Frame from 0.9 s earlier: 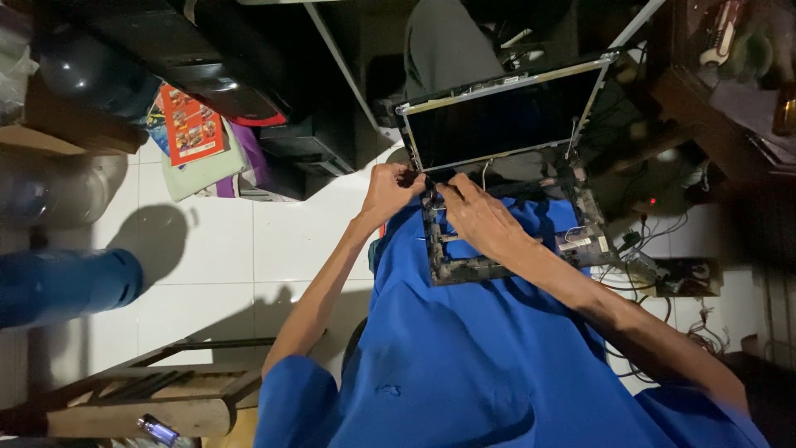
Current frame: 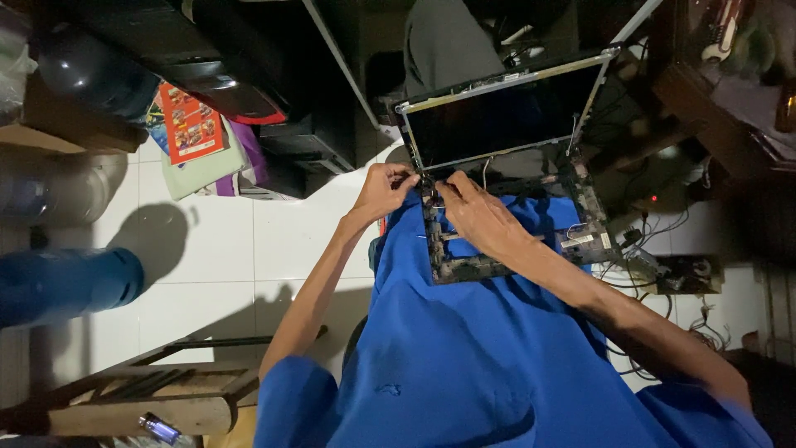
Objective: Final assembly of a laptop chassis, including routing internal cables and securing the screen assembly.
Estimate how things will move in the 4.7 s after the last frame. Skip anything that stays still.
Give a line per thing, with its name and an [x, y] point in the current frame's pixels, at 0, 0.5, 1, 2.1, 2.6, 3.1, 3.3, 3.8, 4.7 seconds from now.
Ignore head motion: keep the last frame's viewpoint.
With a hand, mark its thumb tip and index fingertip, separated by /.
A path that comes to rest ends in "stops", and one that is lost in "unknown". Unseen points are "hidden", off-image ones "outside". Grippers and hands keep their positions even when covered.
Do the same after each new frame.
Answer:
left hand: [422, 174]/[420, 181] [425, 178]/[415, 187] [424, 177]/[414, 187] [428, 177]/[413, 184] [427, 178]/[418, 182] [421, 177]/[407, 193] [422, 175]/[405, 192] [427, 178]/[409, 195] [424, 173]/[400, 185]
right hand: [448, 201]/[448, 193] [450, 202]/[451, 194] [446, 204]/[447, 194] [446, 204]/[445, 196] [445, 203]/[443, 197] [448, 202]/[446, 198] [451, 202]/[448, 198] [455, 199]/[452, 197] [429, 200]/[432, 191]

